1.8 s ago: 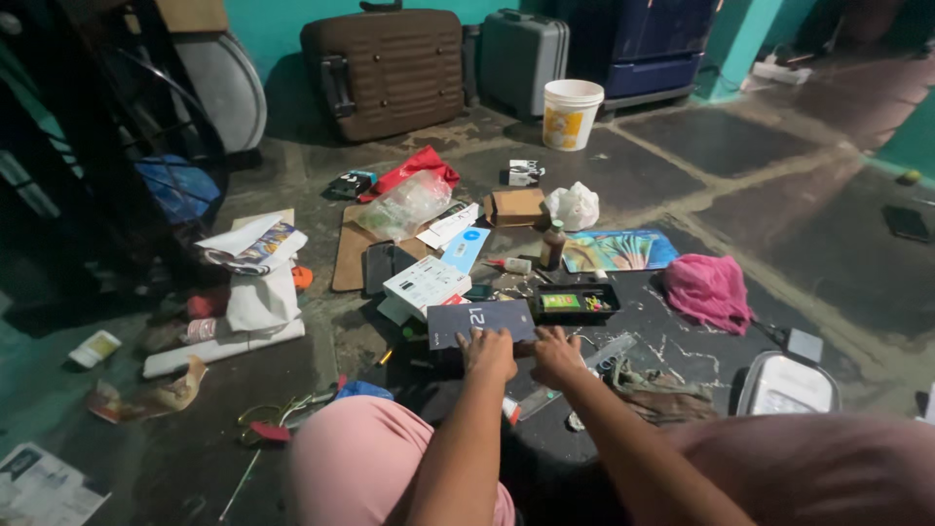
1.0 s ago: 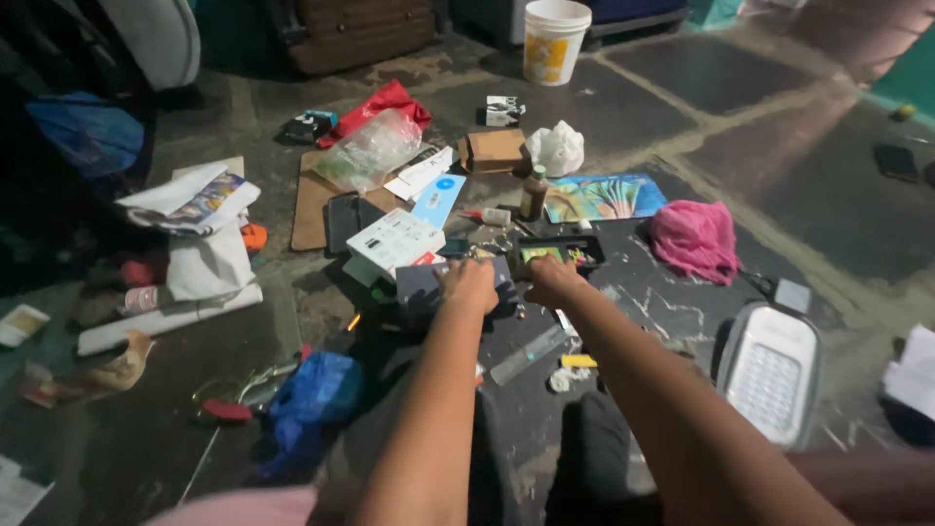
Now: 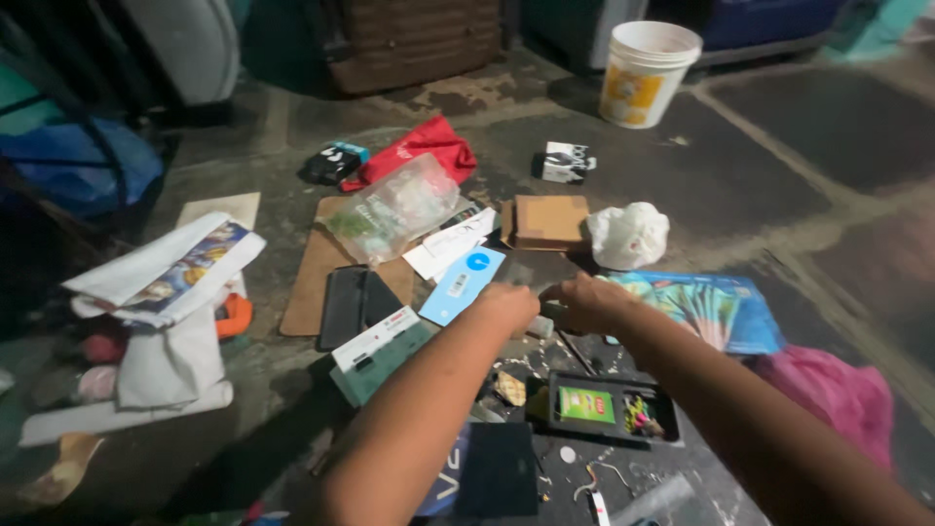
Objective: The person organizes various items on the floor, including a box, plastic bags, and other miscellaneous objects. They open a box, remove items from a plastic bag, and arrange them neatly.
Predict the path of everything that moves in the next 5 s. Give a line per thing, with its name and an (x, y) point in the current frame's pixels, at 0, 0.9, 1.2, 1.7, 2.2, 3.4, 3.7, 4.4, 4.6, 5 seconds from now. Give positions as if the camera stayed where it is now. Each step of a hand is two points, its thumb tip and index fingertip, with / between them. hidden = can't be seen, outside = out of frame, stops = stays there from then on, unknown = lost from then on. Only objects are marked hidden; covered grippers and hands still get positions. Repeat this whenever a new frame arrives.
white earbuds box with printed leaflet: (383, 355) (462, 298) (462, 293) (415, 254) (456, 252) (470, 247) (479, 254) (504, 300) (509, 311) (505, 317)
left hand: (512, 326)/(518, 319) (430, 324)/(398, 284) (441, 330)/(422, 314) (389, 289)/(369, 278) (436, 302)/(427, 292) (414, 262)/(435, 268) (418, 264)/(438, 272) (445, 349)/(450, 350) (448, 365)/(453, 364) (439, 372)/(442, 366)
right hand: (562, 322)/(547, 302) (504, 343)/(502, 324) (489, 337)/(494, 322) (473, 297)/(476, 269) (498, 299)/(493, 301) (539, 343)/(537, 308) (547, 352)/(550, 320) (633, 363)/(584, 353) (597, 354)/(580, 348) (580, 359)/(574, 346)

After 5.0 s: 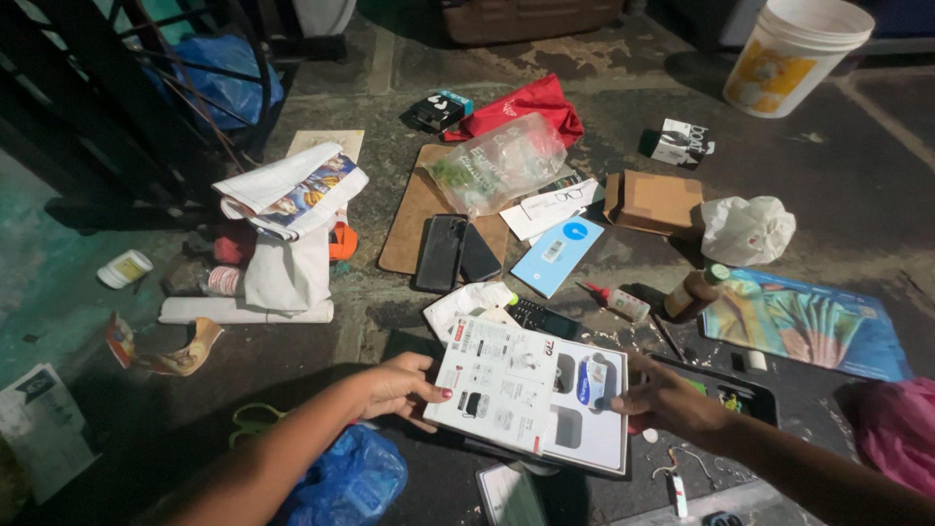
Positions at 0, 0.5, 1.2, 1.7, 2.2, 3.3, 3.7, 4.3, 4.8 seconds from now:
white earbuds box with printed leaflet: (530, 393) (531, 389) (537, 392) (535, 393) (531, 392) (532, 391) (530, 391) (495, 403) (495, 403)
left hand: (447, 395)/(451, 384) (445, 391)/(442, 370) (470, 456)/(515, 333) (459, 456)/(496, 333) (465, 454)/(498, 334) (466, 459)/(500, 338) (472, 462)/(501, 337) (450, 301)/(440, 261) (379, 364)/(399, 309)
right hand: (613, 397)/(605, 374) (614, 392)/(607, 362) (635, 393)/(624, 352) (624, 397)/(624, 351) (621, 393)/(626, 352) (609, 402)/(616, 349) (609, 403)/(613, 356) (630, 333)/(637, 308) (573, 223)/(570, 216)

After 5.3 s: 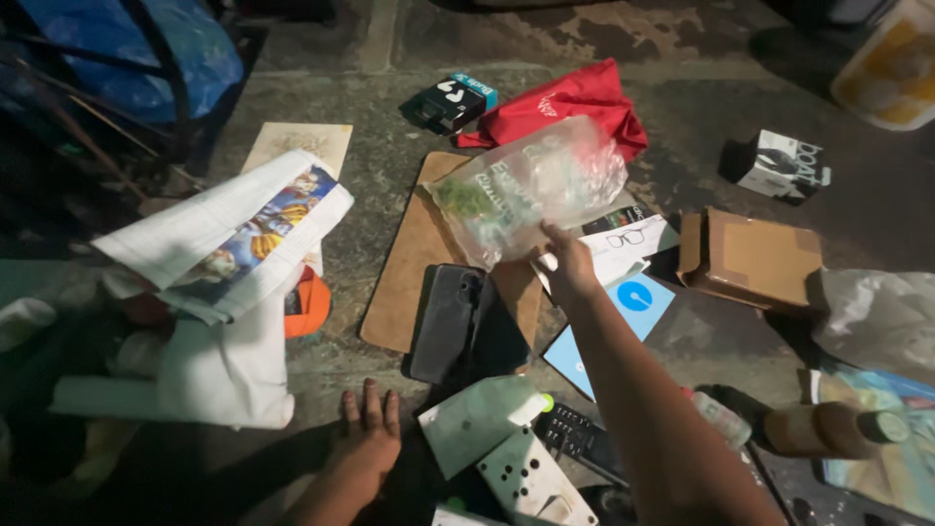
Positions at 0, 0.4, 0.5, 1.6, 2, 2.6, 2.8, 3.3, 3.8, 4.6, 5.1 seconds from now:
clear printed plastic bag: (526, 190) (557, 201) (551, 214) (538, 275) (556, 317) (566, 351) (564, 359) (554, 361) (537, 344) (527, 325) (447, 346)
bunch of green rubber bands: (466, 196) (492, 273) (479, 274) (432, 309) (415, 329) (439, 323) (442, 320) (442, 321) (434, 324) (486, 319) (515, 331)
smaller bunch of green rubber bands: hidden hidden hidden hidden hidden hidden hidden hidden hidden (442, 305) (360, 341)
left hand: (385, 441)/(391, 393) (396, 442)/(398, 386) (428, 403)/(415, 371) (450, 302)/(458, 289) (442, 294)/(449, 283) (429, 268)/(484, 293) (428, 265)/(485, 290) (458, 270)/(491, 281) (462, 269)/(491, 277) (403, 276)/(428, 272) (328, 309)/(359, 316)
right hand: (546, 221)/(538, 222) (596, 233)/(594, 222) (619, 222)/(609, 229) (640, 234)/(651, 234) (666, 249)/(624, 251) (542, 322)/(529, 296) (523, 333)/(519, 302) (510, 313)/(493, 303) (486, 312)/(475, 318) (511, 300)/(501, 286) (538, 319)/(532, 314)

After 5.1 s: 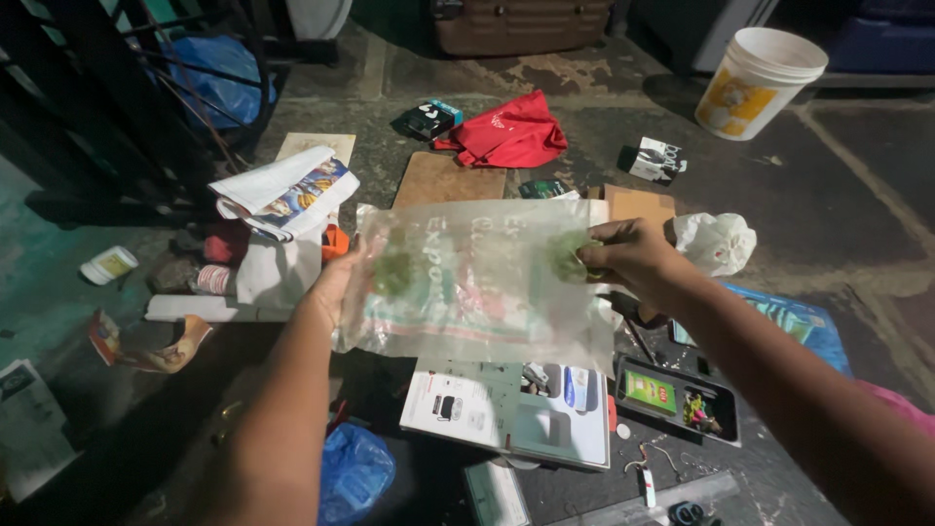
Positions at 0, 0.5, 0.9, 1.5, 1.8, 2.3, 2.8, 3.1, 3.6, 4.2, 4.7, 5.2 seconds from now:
clear printed plastic bag: (476, 283) (449, 293) (441, 275) (461, 272) (462, 276) (467, 279) (476, 281) (489, 284) (492, 282) (466, 294) (442, 290) (485, 329)
bunch of green rubber bands: (573, 257) (614, 314) (549, 407) (540, 418) (538, 415) (534, 417) (535, 418) (535, 418) (541, 421) (541, 421) (535, 415) hidden
smaller bunch of green rubber bands: (393, 272) (362, 283) (354, 274) (377, 265) (378, 267) (387, 264) (393, 265) (409, 265) (409, 263) (391, 260) (365, 271) (402, 299)
left hand: (362, 238)/(391, 247) (336, 244)/(362, 248) (332, 243)/(352, 244) (346, 230)/(371, 230) (349, 235)/(372, 232) (364, 234)/(385, 232) (370, 236)/(388, 231) (378, 234)/(399, 233) (386, 227)/(404, 232) (367, 222)/(392, 237) (342, 232)/(366, 245) (380, 262)/(409, 276)
right hand: (582, 254)/(574, 249) (629, 309)/(613, 305) (556, 412)/(541, 394) (535, 435)/(521, 410) (556, 436)/(537, 390) (544, 434)/(524, 403) (561, 436)/(539, 419) (581, 426)/(532, 405) (555, 408)/(538, 390) (592, 422)/(565, 401) (591, 433)/(555, 417) (603, 369)/(599, 351)

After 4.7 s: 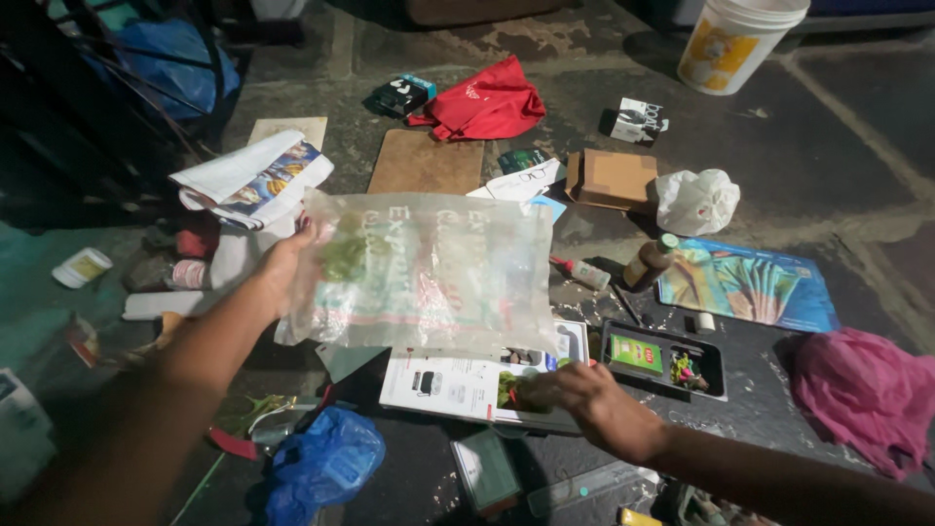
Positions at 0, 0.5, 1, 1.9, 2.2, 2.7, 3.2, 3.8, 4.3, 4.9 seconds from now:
clear printed plastic bag: (424, 273) (465, 309) (505, 327) (538, 294) (544, 291) (552, 304) (527, 291) (394, 248) (384, 230) (362, 218)
smaller bunch of green rubber bands: (343, 259) (382, 285) (433, 291) (504, 265) (515, 265) (533, 265) (556, 270) (573, 355) (538, 360) (533, 357)
left hand: (316, 221)/(343, 232) (357, 248)/(389, 261) (398, 252)/(431, 256) (448, 250)/(497, 240) (457, 244)/(510, 234) (462, 252)/(503, 241) (408, 245)/(453, 228) (272, 211)/(316, 188) (284, 182)/(330, 178) (248, 170)/(297, 165)
right hand: (575, 405)/(539, 393) (585, 342)/(582, 324) (559, 349)/(546, 302) (502, 298)/(520, 233) (502, 298)/(529, 234) (550, 272)/(531, 262) (562, 279)/(541, 264) (572, 344)/(569, 357) (527, 381)/(533, 365) (524, 369)/(527, 355)

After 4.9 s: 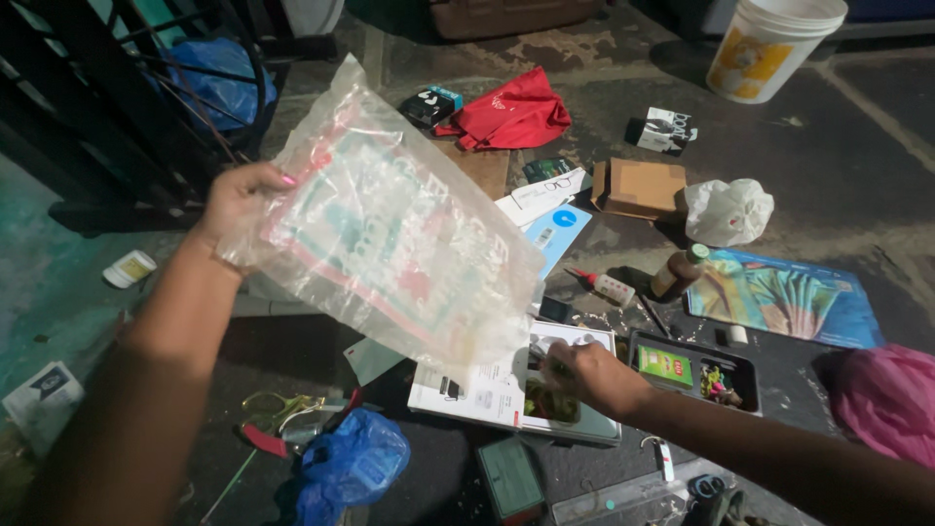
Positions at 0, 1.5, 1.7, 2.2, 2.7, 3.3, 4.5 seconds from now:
clear printed plastic bag: (392, 226) (388, 249) (379, 237) (520, 238) outside (846, 245) (846, 245)
left hand: (283, 179)/(329, 175) (266, 209)/(318, 188) (257, 200)/(307, 172) (368, 211)/(408, 195) (413, 235)/(430, 221) (455, 290)/(465, 261) (486, 377)/(495, 357)
right hand: (547, 380)/(550, 366) (528, 361)/(529, 350) (545, 330)/(539, 306) (609, 250)/(596, 239) outside (701, 302)/(716, 271) (620, 358)/(610, 343)

